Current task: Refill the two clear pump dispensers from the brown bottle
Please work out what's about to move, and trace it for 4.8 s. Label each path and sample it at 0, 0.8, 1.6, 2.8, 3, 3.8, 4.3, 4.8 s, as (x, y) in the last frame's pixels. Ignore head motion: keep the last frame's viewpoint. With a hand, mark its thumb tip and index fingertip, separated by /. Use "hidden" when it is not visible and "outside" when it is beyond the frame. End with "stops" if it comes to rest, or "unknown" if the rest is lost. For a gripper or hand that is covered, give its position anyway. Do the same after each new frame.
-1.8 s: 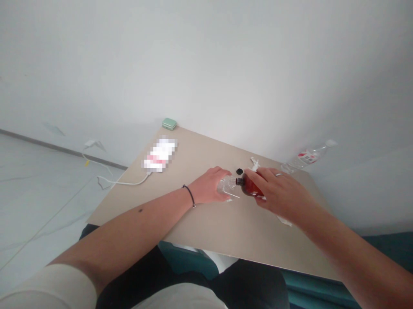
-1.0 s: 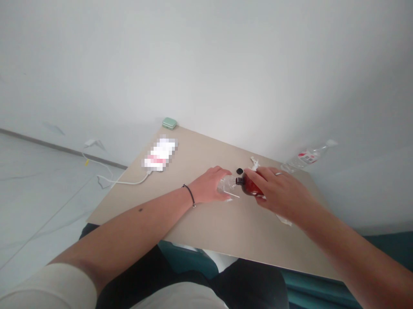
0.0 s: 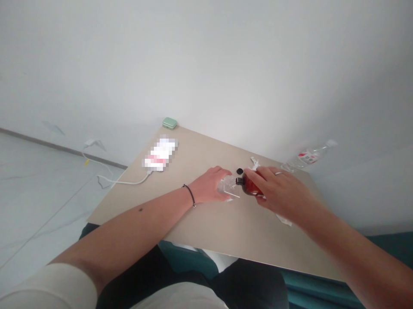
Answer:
brown bottle with white label: (252, 185) (252, 184) (252, 184) (252, 183) (252, 183) (261, 164) (242, 150) (243, 151)
right hand: (259, 191)/(247, 173) (259, 191)/(246, 173) (258, 190)/(246, 173) (260, 187)/(246, 174) (261, 187)/(246, 173) (256, 164)/(268, 148) (238, 151)/(256, 141) (306, 216)/(305, 209)

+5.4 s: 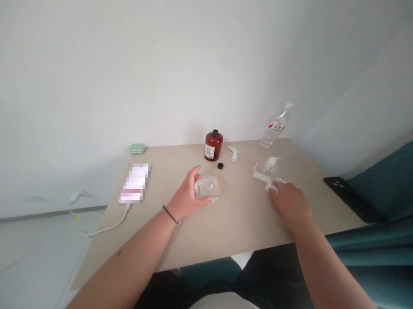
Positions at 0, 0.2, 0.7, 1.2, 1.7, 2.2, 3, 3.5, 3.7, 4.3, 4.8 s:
black bottle cap: (220, 166) (220, 166) (220, 166) (220, 166) (220, 166) (220, 166) (211, 179) (226, 166) (226, 169) stops
white pump head: (234, 155) (234, 155) (234, 155) (234, 155) (234, 155) (234, 155) (234, 155) (234, 155) (234, 155) (230, 159) (224, 166)
white tissue: (274, 185) (260, 190) (207, 178) (211, 181) (215, 184) (228, 181) (246, 176) stops
right hand: (274, 188)/(275, 185) (260, 189)/(255, 188) (208, 176)/(207, 181) (200, 190)/(196, 197) (225, 189)/(217, 189) (234, 172)/(230, 159) (213, 182)/(206, 173) (225, 168)/(224, 158) (226, 171)/(224, 164) (235, 154)/(231, 157) (219, 169)/(223, 165)

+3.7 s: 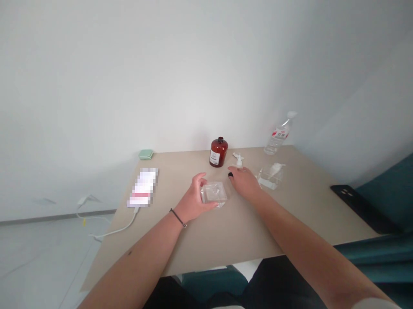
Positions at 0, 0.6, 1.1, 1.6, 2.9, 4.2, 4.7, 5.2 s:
clear square dispenser bottle: (214, 194) (214, 194) (214, 194) (212, 192) (217, 199) (211, 194) (189, 178) (187, 175)
white pump head: (239, 161) (235, 166) (230, 171) (219, 185) (218, 191) (217, 186) (190, 168) (188, 167)
left hand: (216, 204)/(204, 175) (217, 205)/(205, 175) (218, 205)/(205, 174) (218, 204)/(205, 175) (218, 209)/(206, 176) (218, 204)/(198, 176) (194, 182)/(171, 162) (192, 178)/(172, 160)
right hand: (231, 177)/(229, 170) (239, 161)/(235, 163) (225, 175)/(228, 171) (215, 191)/(216, 182) (225, 193)/(215, 184) (215, 189)/(213, 185) (249, 187)/(243, 179) (248, 190)/(244, 182)

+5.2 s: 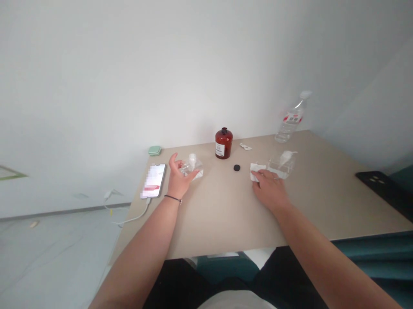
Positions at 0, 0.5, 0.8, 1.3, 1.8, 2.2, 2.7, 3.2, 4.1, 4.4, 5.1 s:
clear square dispenser bottle: (192, 168) (193, 168) (194, 168) (194, 168) (194, 168) (194, 168) (194, 168) (193, 168) (207, 180) (208, 170) (210, 174)
white pump head: (192, 160) (193, 159) (192, 160) (191, 159) (191, 159) (191, 159) (191, 159) (193, 159) (209, 167) (214, 160) (216, 163)
white tissue: (256, 172) (256, 172) (256, 172) (256, 172) (256, 172) (253, 171) (249, 168) (245, 165) (216, 173) (220, 168) (220, 174)
left hand: (197, 171)/(177, 154) (197, 171)/(178, 154) (197, 171)/(178, 154) (161, 164)/(166, 148) (156, 163)/(177, 150) (183, 171)/(181, 161) (195, 171)/(183, 156) (199, 172)/(181, 153) (209, 185)/(195, 157) (215, 181)/(202, 161) (217, 184)/(206, 164)
right hand: (256, 181)/(252, 173) (252, 180)/(251, 173) (252, 180)/(251, 173) (253, 180)/(251, 173) (252, 180)/(251, 173) (253, 178)/(251, 167) (238, 166)/(235, 160) (251, 169)/(243, 166) (213, 189)/(202, 171) (223, 168)/(209, 159) (218, 166)/(207, 163)

